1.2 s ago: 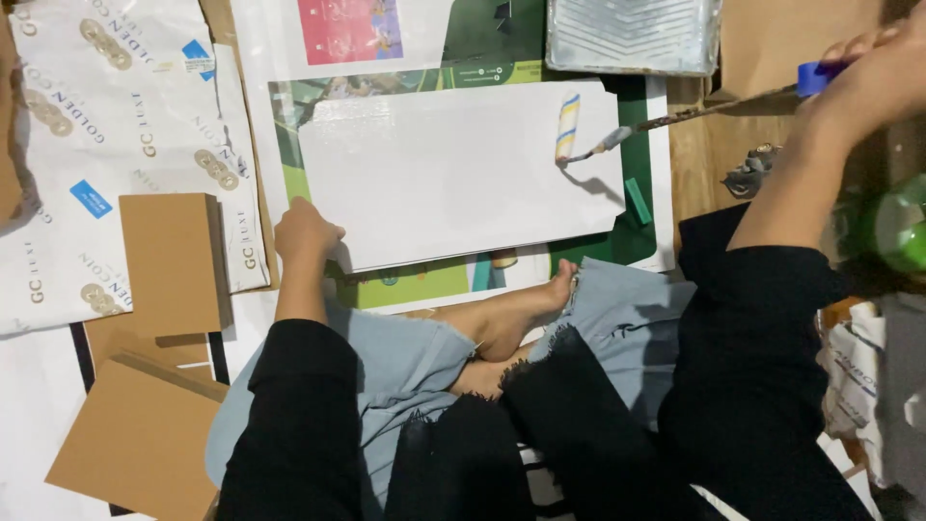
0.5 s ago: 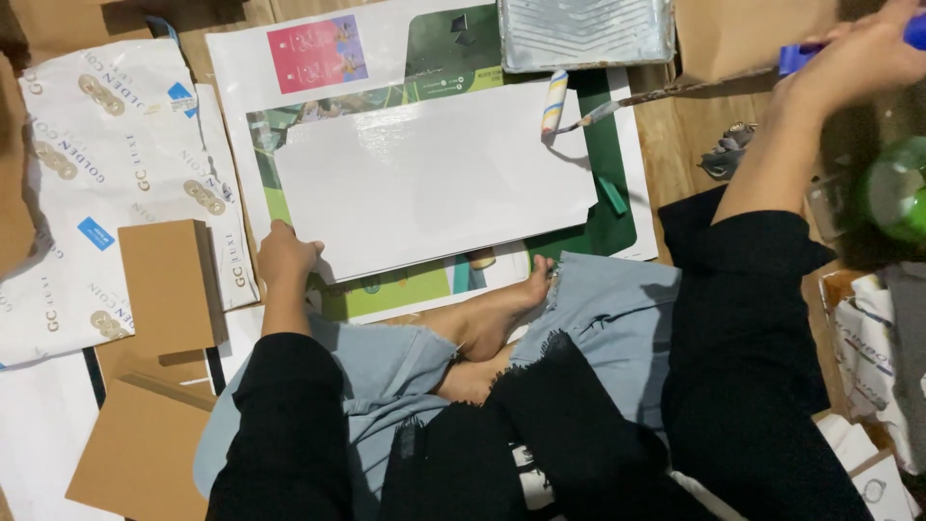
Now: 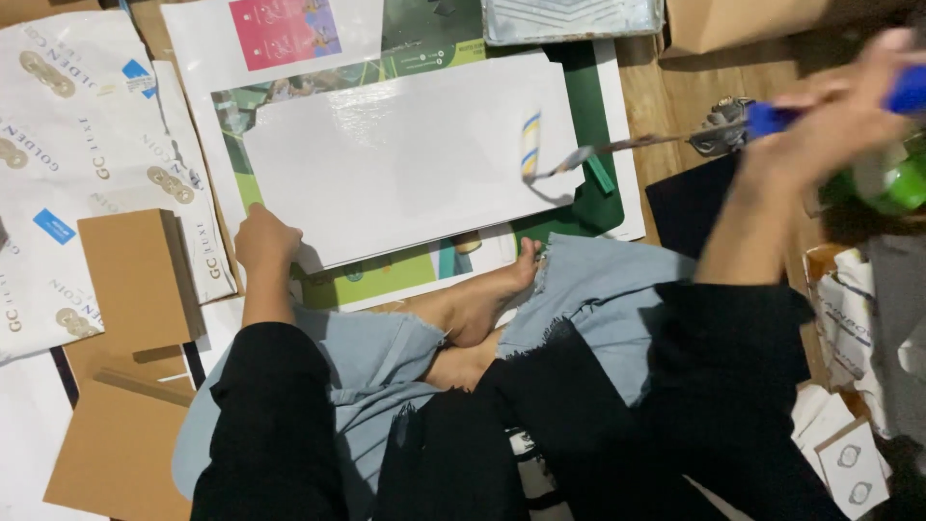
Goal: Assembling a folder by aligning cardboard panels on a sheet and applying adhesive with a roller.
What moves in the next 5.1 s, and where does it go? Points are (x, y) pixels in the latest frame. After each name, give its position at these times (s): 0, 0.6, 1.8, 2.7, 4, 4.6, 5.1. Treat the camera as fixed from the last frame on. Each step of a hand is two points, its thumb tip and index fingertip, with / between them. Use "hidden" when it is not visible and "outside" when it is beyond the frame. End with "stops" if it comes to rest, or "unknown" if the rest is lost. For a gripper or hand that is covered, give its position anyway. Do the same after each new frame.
paint roller with blue handle: (702, 133) (728, 181) (758, 104) (770, 73) (424, 210) (352, 175) (323, 135)
left hand: (293, 231)/(264, 221) (279, 238)/(272, 238) (235, 224)/(235, 224) (248, 206)/(247, 211) (197, 194)/(204, 184) (104, 212)/(136, 196) (105, 219)/(120, 200)
right hand: (878, 63)/(867, 79) (870, 108)/(867, 130) (918, 17)/(906, 50) (869, 8)/(883, 21) (473, 138)/(493, 133) (380, 82)/(397, 87) (342, 32)/(368, 36)

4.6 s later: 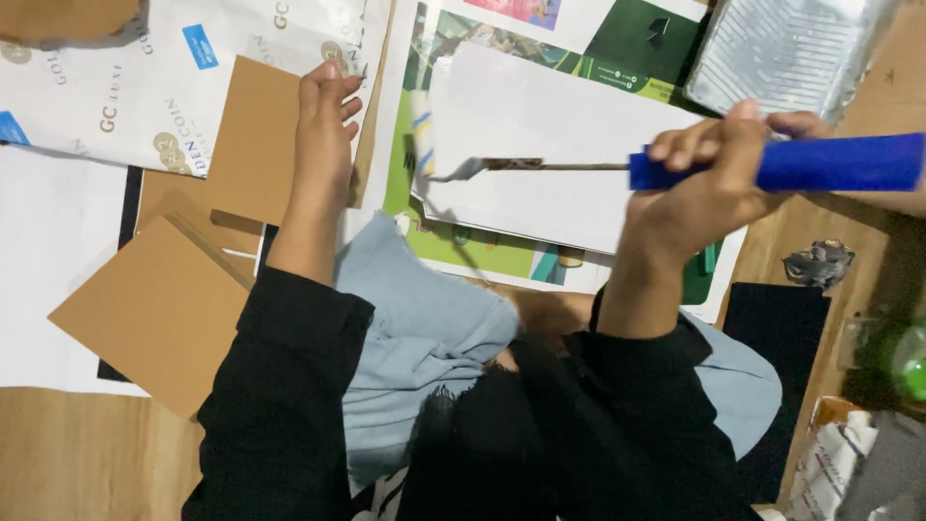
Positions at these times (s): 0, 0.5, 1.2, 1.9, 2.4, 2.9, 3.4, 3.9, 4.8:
paint roller with blue handle: (625, 166) (619, 117) (669, 159) (720, 235) (669, 249) (871, 295) (807, 184) (879, 285) (777, 160)
left hand: (331, 73)/(344, 69) (317, 78)/(321, 64) (376, 103)/(377, 101) (398, 121)/(398, 154) (412, 126)/(417, 151) (428, 133)/(414, 145) (423, 146)/(417, 144) (420, 146)/(412, 155) (438, 144)/(428, 134)
right hand: (730, 103)/(761, 119) (734, 43)/(759, 61) (792, 108)/(805, 121) (827, 206)/(845, 219) (756, 214)/(785, 234) outside outside/(906, 190) outside (900, 140)/(878, 157)

